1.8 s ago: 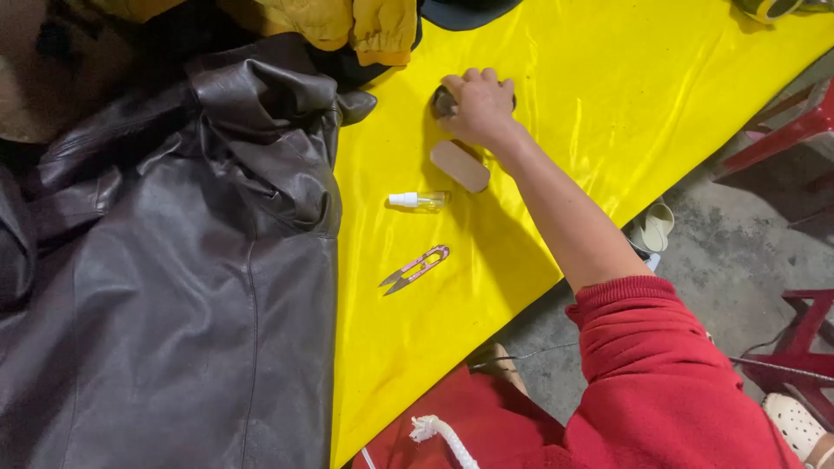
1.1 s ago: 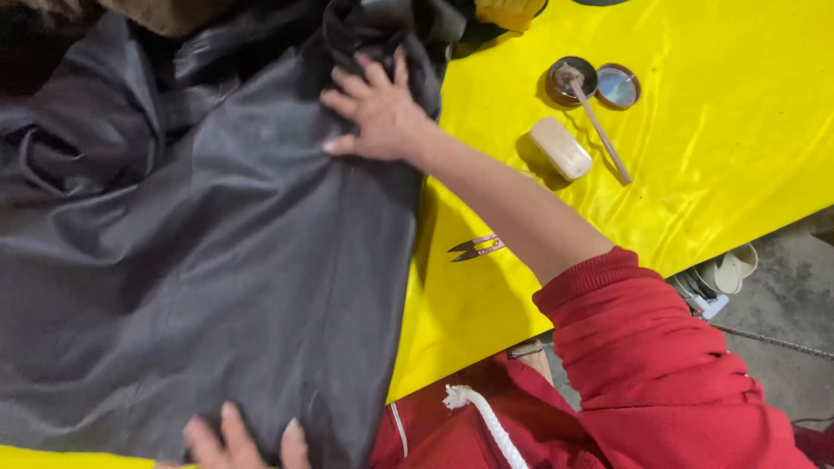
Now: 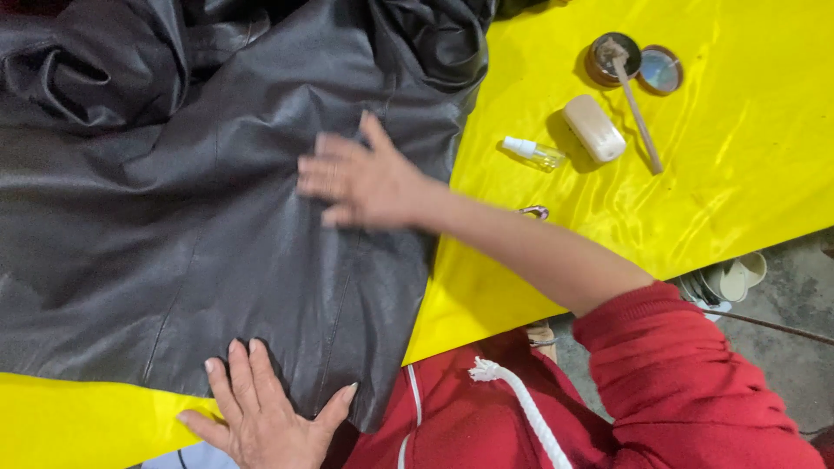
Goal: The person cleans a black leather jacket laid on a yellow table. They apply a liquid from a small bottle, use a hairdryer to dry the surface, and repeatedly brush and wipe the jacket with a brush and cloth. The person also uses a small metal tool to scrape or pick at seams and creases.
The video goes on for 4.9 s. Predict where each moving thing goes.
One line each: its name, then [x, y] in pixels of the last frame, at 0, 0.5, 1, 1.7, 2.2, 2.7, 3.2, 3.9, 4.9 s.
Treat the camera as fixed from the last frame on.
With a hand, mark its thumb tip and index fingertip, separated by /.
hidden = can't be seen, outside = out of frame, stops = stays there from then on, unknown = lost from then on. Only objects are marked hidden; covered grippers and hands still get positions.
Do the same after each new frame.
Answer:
black leather jacket: [248, 189] [267, 167] stops
long-handled polish applicator: [633, 104] [633, 104] [618, 76] [455, 207] [453, 171] [429, 236] [402, 161] [354, 186] [414, 210]
left hand: [353, 387]/[252, 345] [298, 333]/[280, 280] [366, 322]/[341, 247] [382, 360]/[371, 296] [382, 358]/[373, 296] [380, 358]/[371, 299] [357, 349]/[288, 290] stops
right hand: [326, 221]/[299, 184] [426, 266]/[400, 241] [611, 68]/[606, 33] [430, 230]/[367, 225] [422, 186]/[373, 185] [407, 258]/[346, 267] [379, 181]/[326, 166] [322, 212]/[261, 197] [384, 237]/[325, 223]

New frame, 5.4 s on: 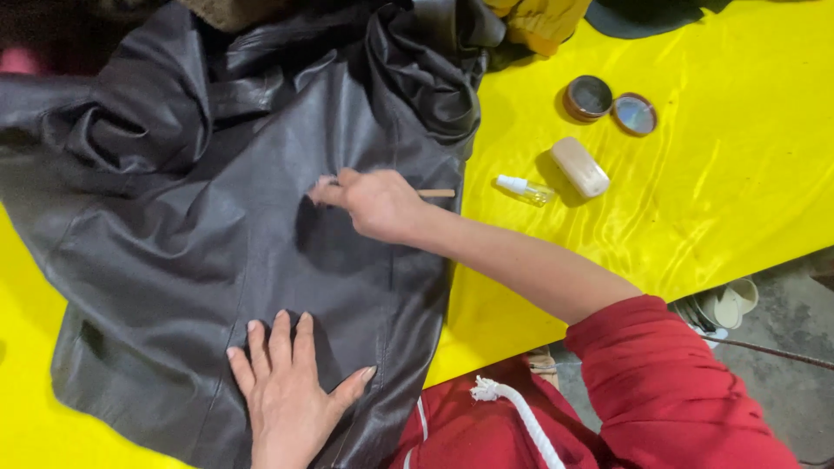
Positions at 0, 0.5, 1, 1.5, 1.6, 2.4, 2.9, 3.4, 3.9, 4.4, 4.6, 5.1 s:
long-handled polish applicator: [388, 193] [318, 260] [420, 188] [443, 239] [437, 226] [634, 112] [631, 139] stops
small clear spray bottle: [524, 190] [524, 190] [524, 190] [524, 190] [524, 190] [524, 190] [524, 190] [520, 180] [432, 210] [359, 114] [318, 179] [393, 156]
left hand: [367, 370]/[302, 318] [370, 371]/[301, 317] [362, 368]/[337, 336] [361, 398]/[338, 344] [358, 399]/[336, 344] [362, 404]/[336, 344] [354, 362]/[324, 341] [385, 375]/[381, 321] [390, 370]/[388, 318] [390, 372]/[387, 320] [392, 372]/[388, 318] [355, 304]/[338, 247]
right hand: [350, 201]/[314, 193] [290, 296]/[238, 298] [422, 190]/[400, 169] [408, 255]/[371, 252] [400, 247]/[358, 231] [626, 102]/[618, 88] [561, 156]/[574, 165] [520, 195]/[524, 172] [436, 227]/[393, 195] [339, 128]/[325, 80] [307, 192]/[292, 171] [367, 143]/[360, 130]

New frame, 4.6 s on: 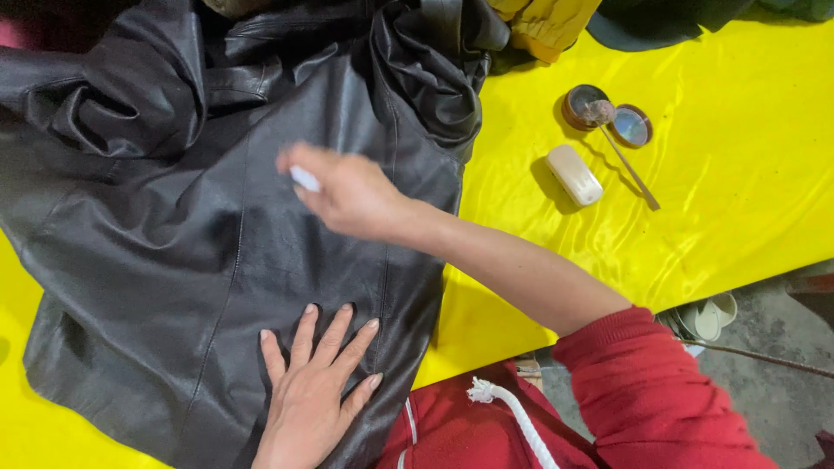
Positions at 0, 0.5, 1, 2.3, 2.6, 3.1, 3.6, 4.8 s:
small clear spray bottle: [310, 181] [387, 160] [352, 146] [519, 197] stops
light blue hairdryer: hidden hidden outside outside outside hidden hidden [98, 201]
left hand: [376, 379]/[375, 324] [342, 308]/[327, 249] [308, 281]/[256, 203] [383, 352]/[398, 295] outside unknown
right hand: [298, 192]/[283, 170] [362, 144]/[356, 131] [324, 164]/[315, 128] [433, 221]/[424, 185] [417, 236]/[412, 207] [406, 239]/[402, 215] [412, 239]/[408, 217] [415, 241]/[404, 213]

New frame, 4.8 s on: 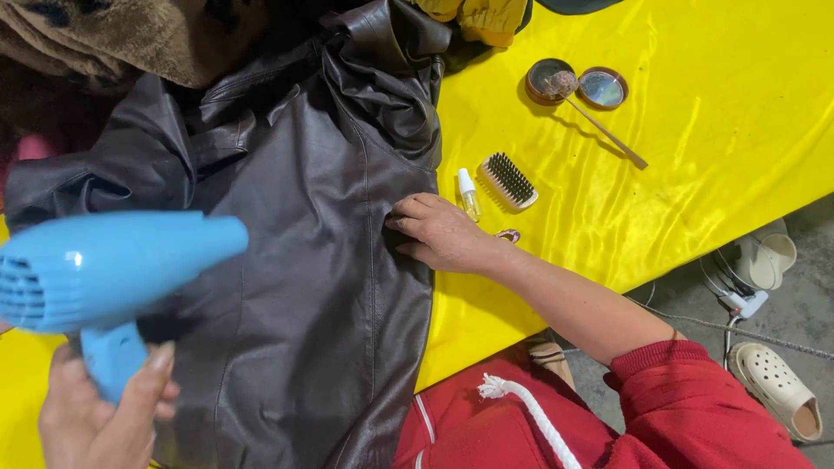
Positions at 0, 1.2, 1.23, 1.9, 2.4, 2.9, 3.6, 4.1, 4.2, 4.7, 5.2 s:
wooden brush with black bristles: [509, 181] [509, 181] [509, 181] [509, 181] [501, 181] [498, 166] [359, 248] [332, 246] [329, 293] [305, 206] [332, 197]
light blue hairdryer: [104, 271] outside outside hidden hidden hidden outside stops
left hand: [165, 348]/[136, 344] outside outside unknown
right hand: [399, 248]/[385, 224] [398, 250]/[383, 227] [398, 250]/[383, 227] [398, 249]/[386, 225] [481, 162]/[504, 151] [481, 186]/[498, 164] [367, 264]/[343, 254] [345, 260]/[319, 256] [340, 296]/[314, 294] [310, 240]/[284, 232] [342, 211]/[318, 186]

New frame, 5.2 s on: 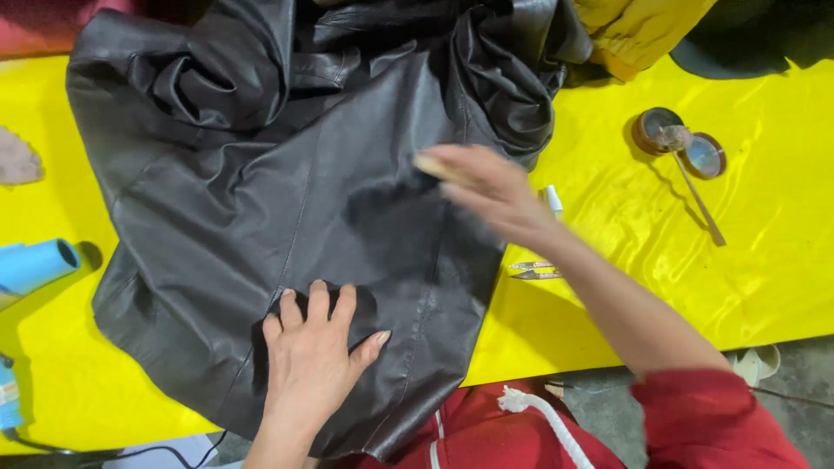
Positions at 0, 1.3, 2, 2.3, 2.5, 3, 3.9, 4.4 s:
wooden brush with black bristles: [443, 169] [598, 204] stops
small mauve cloth: [17, 159] [17, 159] outside outside outside [303, 182] [377, 183] [306, 192]
left hand: [385, 334]/[347, 290] [348, 409]/[329, 329] [32, 192]/outside outside outside [255, 222]/[239, 181] [361, 371]/[365, 314] [362, 369]/[364, 315]
right hand: [445, 187]/[429, 152] [357, 184]/[350, 159] [398, 287]/[385, 253] [399, 287]/[386, 253] [401, 288]/[388, 254] [311, 277]/[304, 162] [393, 205]/[372, 194] [331, 217]/[298, 203]

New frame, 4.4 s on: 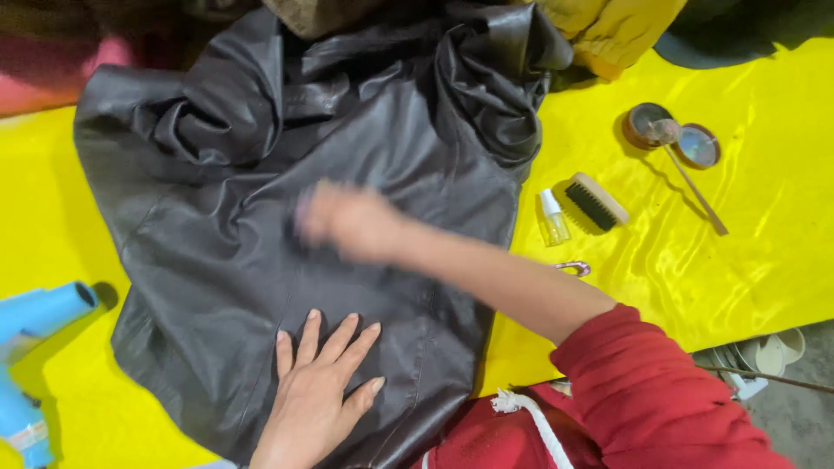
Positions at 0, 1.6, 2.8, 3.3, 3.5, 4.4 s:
small mauve cloth: [308, 215] [348, 229] hidden hidden hidden hidden
left hand: [377, 383]/[375, 329] [377, 379]/[373, 326] [315, 309]/[287, 228] [387, 411]/[369, 331] [393, 405]/[374, 347] [422, 412]/[415, 366]
right hand: [336, 234]/[302, 225] [372, 216]/[345, 206] [440, 312]/[460, 302] [459, 317]/[457, 260] [454, 355]/[441, 300] [576, 210]/[595, 207]

